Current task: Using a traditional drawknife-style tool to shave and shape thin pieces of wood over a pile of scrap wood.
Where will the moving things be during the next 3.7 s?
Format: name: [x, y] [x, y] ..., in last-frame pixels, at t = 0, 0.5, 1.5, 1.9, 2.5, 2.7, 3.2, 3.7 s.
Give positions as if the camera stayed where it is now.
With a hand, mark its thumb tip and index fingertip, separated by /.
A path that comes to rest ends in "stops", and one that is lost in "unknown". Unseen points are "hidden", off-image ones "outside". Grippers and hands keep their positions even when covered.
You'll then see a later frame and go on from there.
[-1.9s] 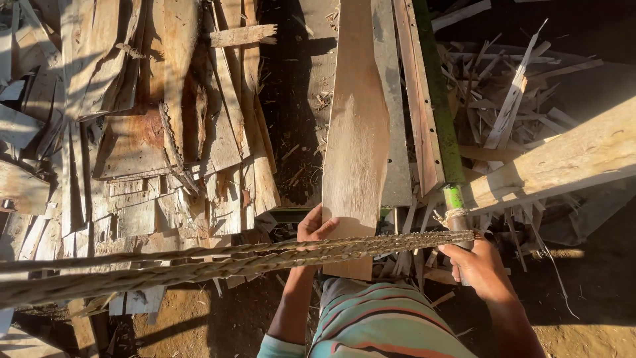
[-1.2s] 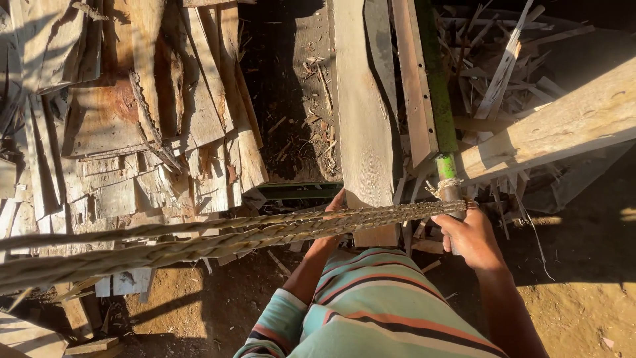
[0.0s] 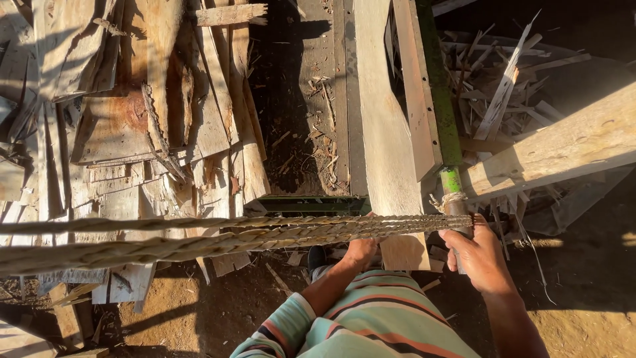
long pale veneer strip: [386, 129] [387, 124] [389, 111] [388, 113] [391, 115] [389, 111] [380, 114] [371, 116]
green lever cutter blade with handle: [433, 101] [433, 103] [441, 101] [448, 99] [431, 108] [430, 102] [412, 116] [402, 126]
left hand: [384, 233]/[381, 217] [386, 221]/[376, 197] [388, 194]/[373, 175] [386, 194]/[372, 177] [392, 195]/[378, 178] [390, 191]/[375, 171] [376, 179]/[364, 158] [365, 182]/[354, 160]
right hand: [443, 230]/[449, 226] [447, 233]/[452, 230] [453, 231]/[457, 231] [458, 236]/[458, 222] [440, 235]/[450, 227] [444, 235]/[454, 228] [437, 240]/[450, 229] [417, 246]/[431, 235]

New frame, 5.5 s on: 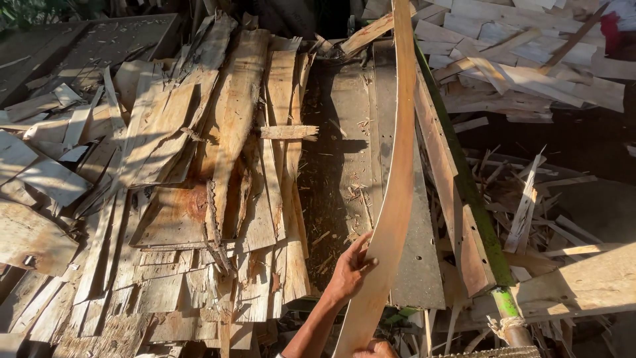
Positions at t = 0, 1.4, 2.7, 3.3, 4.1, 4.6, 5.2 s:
long narrow golden wood slat: [237, 104] [237, 104] [237, 104] [244, 124] [272, 112] [277, 119] [280, 107]
left hand: [375, 266]/[374, 236] [391, 349]/[382, 327] [234, 257]/[215, 243] [258, 227]/[229, 213] [279, 227]/[267, 204] [193, 200]/[172, 200] [206, 165]/[211, 173]
right hand: [376, 348]/[374, 330] outside/[392, 357] [262, 263]/[267, 264] [430, 151]/[424, 147] [296, 194]/[302, 181] [277, 226]/[276, 207] [256, 237]/[260, 227]

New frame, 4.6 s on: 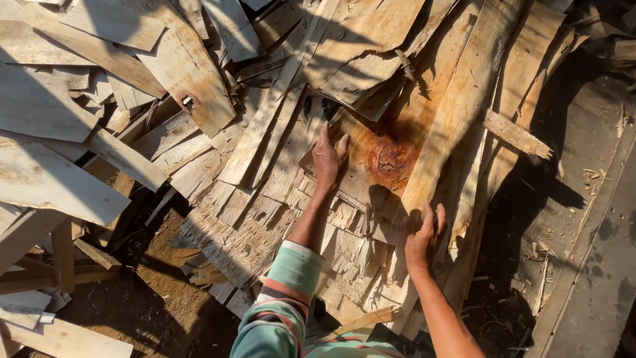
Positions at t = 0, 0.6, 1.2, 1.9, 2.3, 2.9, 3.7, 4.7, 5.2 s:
short jagged tan veneer sheet: [363, 30] [359, 34] [359, 85] [355, 252] [375, 287] [401, 341] outside outside outside
long narrow golden wood slat: [462, 89] [473, 77] [480, 79] [480, 79] hidden hidden hidden hidden hidden
wide bark-edged veneer slab: [417, 35] [427, 18] [431, 56] [430, 120] [445, 192] stops
left hand: [347, 137]/[324, 122] [369, 101]/[367, 112] [396, 178]/[393, 191] outside [327, 325]/[300, 295] [334, 346]/[340, 319] outside outside outside
right hand: [411, 219]/[426, 202] [388, 219]/[395, 209] [412, 213]/[406, 205] [407, 308]/[414, 297] [394, 337]/[419, 319] [361, 353]/[366, 319] outside outside outside

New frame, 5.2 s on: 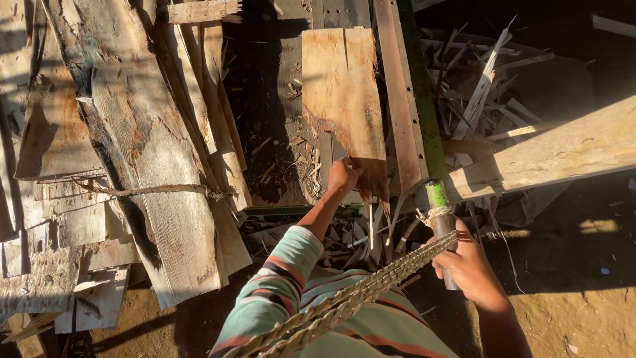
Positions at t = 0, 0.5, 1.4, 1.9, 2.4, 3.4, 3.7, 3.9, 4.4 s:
green lever cutter blade with handle: [411, 109] [399, 116] [391, 115] [397, 109] [421, 109] [421, 109] [421, 109] [419, 102] [406, 107]
short jagged tan veneer sheet: [345, 94] [346, 89] [340, 83] [333, 94] [315, 138] [328, 146] [332, 151] [341, 138] [348, 110]
left hand: [361, 170]/[357, 166] [356, 154]/[354, 153] [352, 152]/[355, 149] [339, 173]/[336, 169] [286, 198]/[282, 188] [309, 215]/[310, 213] [320, 201]/[320, 196] [327, 183]/[320, 180] [334, 153]/[328, 150]
right hand: [429, 252]/[434, 228] [412, 246]/[418, 225] [404, 241]/[412, 224] [421, 233]/[418, 240] [448, 241]/[425, 224] [363, 186]/[374, 173] [426, 216]/[417, 203] [465, 231]/[441, 211] [419, 247]/[431, 226]

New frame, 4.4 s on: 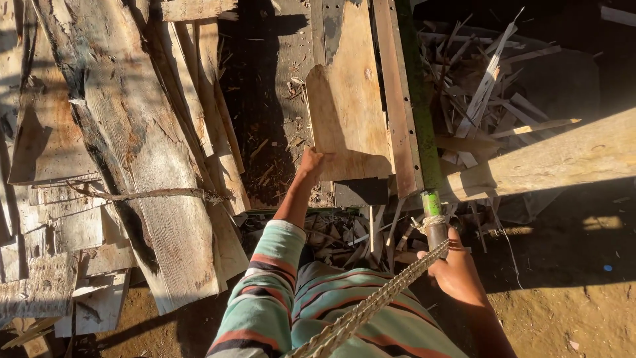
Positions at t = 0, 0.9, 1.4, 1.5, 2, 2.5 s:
green lever cutter blade with handle: [409, 109] [405, 113] [402, 116] [402, 116] [409, 112] [431, 113]
short jagged tan veneer sheet: [350, 109] [357, 107] [324, 110] [323, 109] [325, 97] [310, 115]
left hand: [335, 153]/[329, 150] [341, 152]/[333, 148] [325, 166]/[323, 161] [327, 168]/[324, 163] [322, 154]/[299, 141] [320, 170]/[295, 149]
right hand: [420, 253]/[433, 231] [402, 247]/[416, 237] [411, 249]/[426, 241] [411, 247]/[426, 238] [420, 247]/[433, 237] [447, 245]/[430, 227]

